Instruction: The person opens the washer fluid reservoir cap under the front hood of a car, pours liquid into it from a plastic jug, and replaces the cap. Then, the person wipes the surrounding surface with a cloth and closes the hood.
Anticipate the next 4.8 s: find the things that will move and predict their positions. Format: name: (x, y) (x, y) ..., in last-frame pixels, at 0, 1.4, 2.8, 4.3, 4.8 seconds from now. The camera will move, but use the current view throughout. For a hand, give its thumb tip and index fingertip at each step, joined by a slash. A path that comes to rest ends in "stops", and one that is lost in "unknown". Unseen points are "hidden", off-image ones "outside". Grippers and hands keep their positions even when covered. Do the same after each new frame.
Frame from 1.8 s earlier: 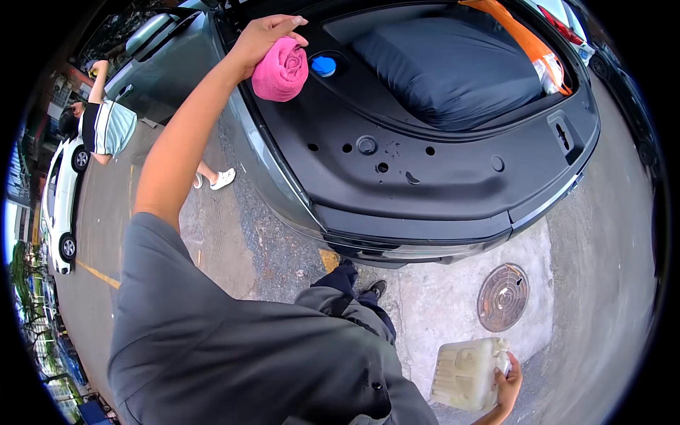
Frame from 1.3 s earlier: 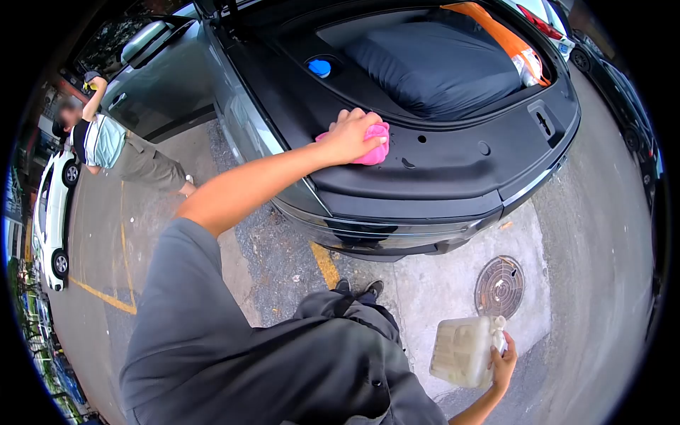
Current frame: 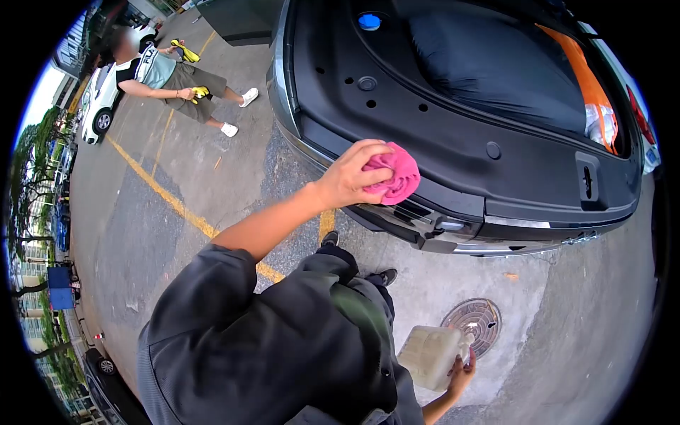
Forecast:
pink cloth: (394, 174) (310, 163) (217, 254) (188, 185) (175, 217)
translucent plastic jug: (433, 356) (372, 325) (244, 223) (187, 225) (190, 205)
left hand: (382, 194)/(391, 173) (303, 171)/(303, 156) (236, 250)/(236, 247) (181, 218)/(188, 216) (173, 213)/(178, 216)
right hand: (459, 357)/(469, 348) (395, 318)/(401, 304) (231, 258)/(222, 226) (178, 192)/(195, 178) unknown

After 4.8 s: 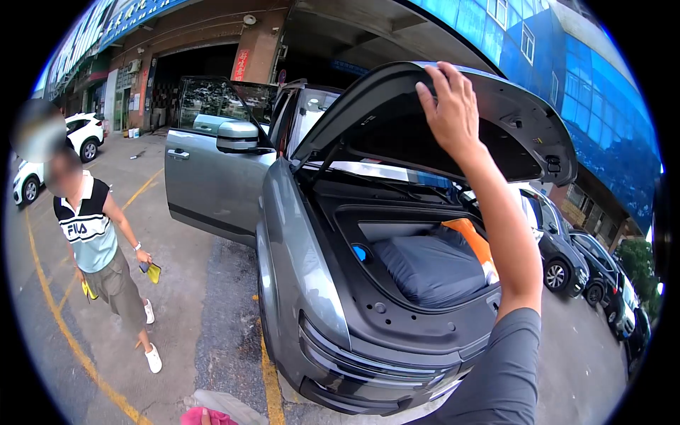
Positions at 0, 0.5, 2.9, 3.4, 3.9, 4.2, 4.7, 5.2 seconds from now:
pink cloth: (207, 418) outside hidden hidden hidden outside outside outside
translucent plastic jug: (229, 407) outside hidden hidden hidden hidden outside outside
gray car hood: (446, 122) (421, 126) hidden (465, 146) stops
right hand: (421, 87)/(431, 67) (455, 40)/(466, 21) unknown

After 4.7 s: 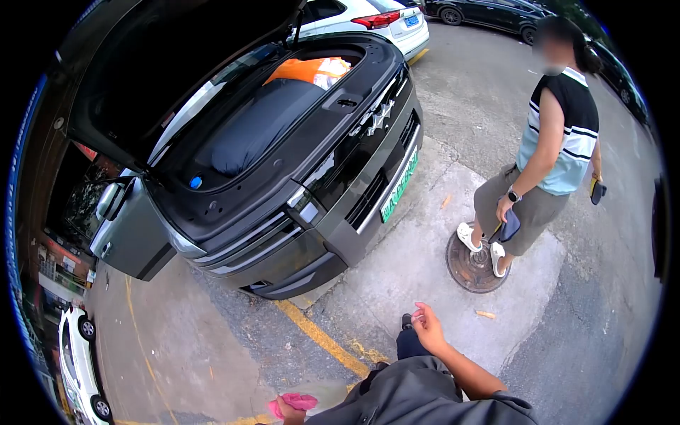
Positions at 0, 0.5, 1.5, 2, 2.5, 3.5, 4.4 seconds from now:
pink cloth: (294, 404) (353, 422) (414, 332) (431, 338) (445, 343) (455, 333) (473, 337)
translucent plastic jug: (316, 396) (349, 378) (432, 318) (447, 321) (460, 325) hidden (481, 319)
left hand: (274, 395)/(289, 395) (338, 408)/(347, 409) (415, 321)/(413, 324) unknown
right hand: (413, 318)/(417, 304) (470, 293)/(468, 280) (507, 235)/(507, 234) unknown

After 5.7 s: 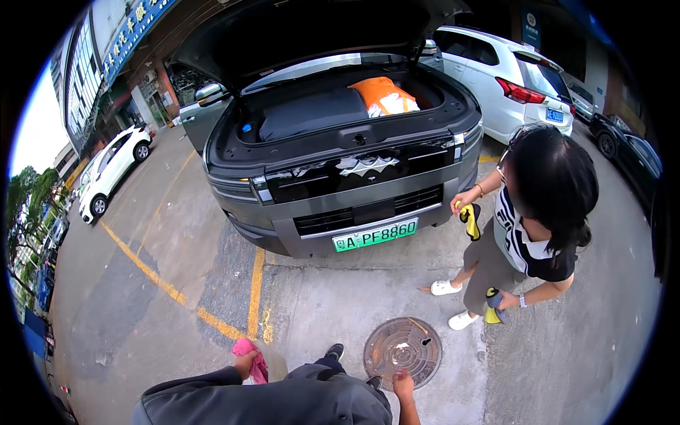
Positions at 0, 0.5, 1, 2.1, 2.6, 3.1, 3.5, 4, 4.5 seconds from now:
pink cloth: (251, 358) (255, 354) (258, 357) (344, 136) (257, 96) (258, 125) (259, 147) (231, 271) (249, 292)
translucent plastic jug: (272, 364) (276, 362) (278, 362) (258, 268) (225, 280) (235, 303) (244, 320) (234, 330) (249, 274)
gray car hood: (313, 32) (313, 32) (313, 32) (313, 32) (314, 65) (301, 84) (290, 100) (337, 126) (337, 126)
left hand: (257, 352)/(257, 352) (260, 348)/(260, 350) (262, 350)/(262, 352) (239, 257)/(250, 267) (228, 271)/(231, 284) unknown
right hand: (394, 375)/(398, 371) (393, 373)/(397, 369) (395, 369)/(399, 366) (366, 125)/(360, 123) (276, 84)/(279, 86) unknown

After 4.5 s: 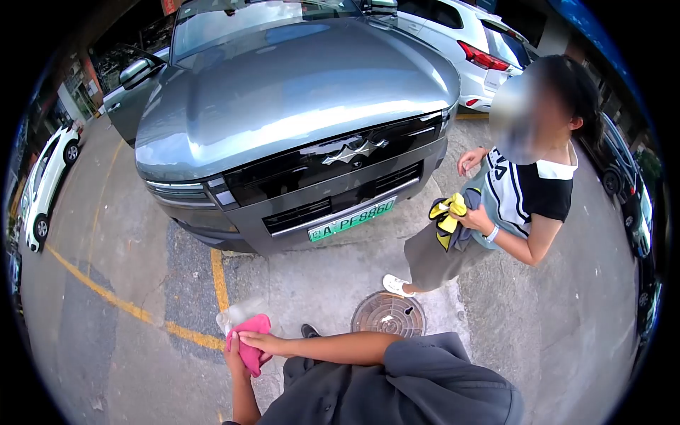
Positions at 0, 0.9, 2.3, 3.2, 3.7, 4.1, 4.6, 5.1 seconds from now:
pink cloth: (253, 341) (257, 378) (161, 346) (219, 333) (118, 287) (89, 277) (200, 393) (195, 381)
translucent plastic jug: (242, 318) (230, 363) (148, 332) (113, 364) (103, 331) (97, 316) (116, 349) (119, 363)
left hand: (233, 334)/(239, 329) (234, 367)/(237, 363) (139, 342)/(153, 336) (100, 358)/(107, 362) (93, 327)/(97, 332) (91, 311)/(94, 315) (104, 342)/(109, 348) (113, 357)/(118, 364)
right hand: (241, 339)/(237, 335) (310, 340)/(307, 331) (151, 358)/(144, 337) (221, 319)/(222, 319) (117, 276)/(124, 268) (86, 274)/(94, 263) (202, 386)/(204, 386) (199, 377)/(208, 381)

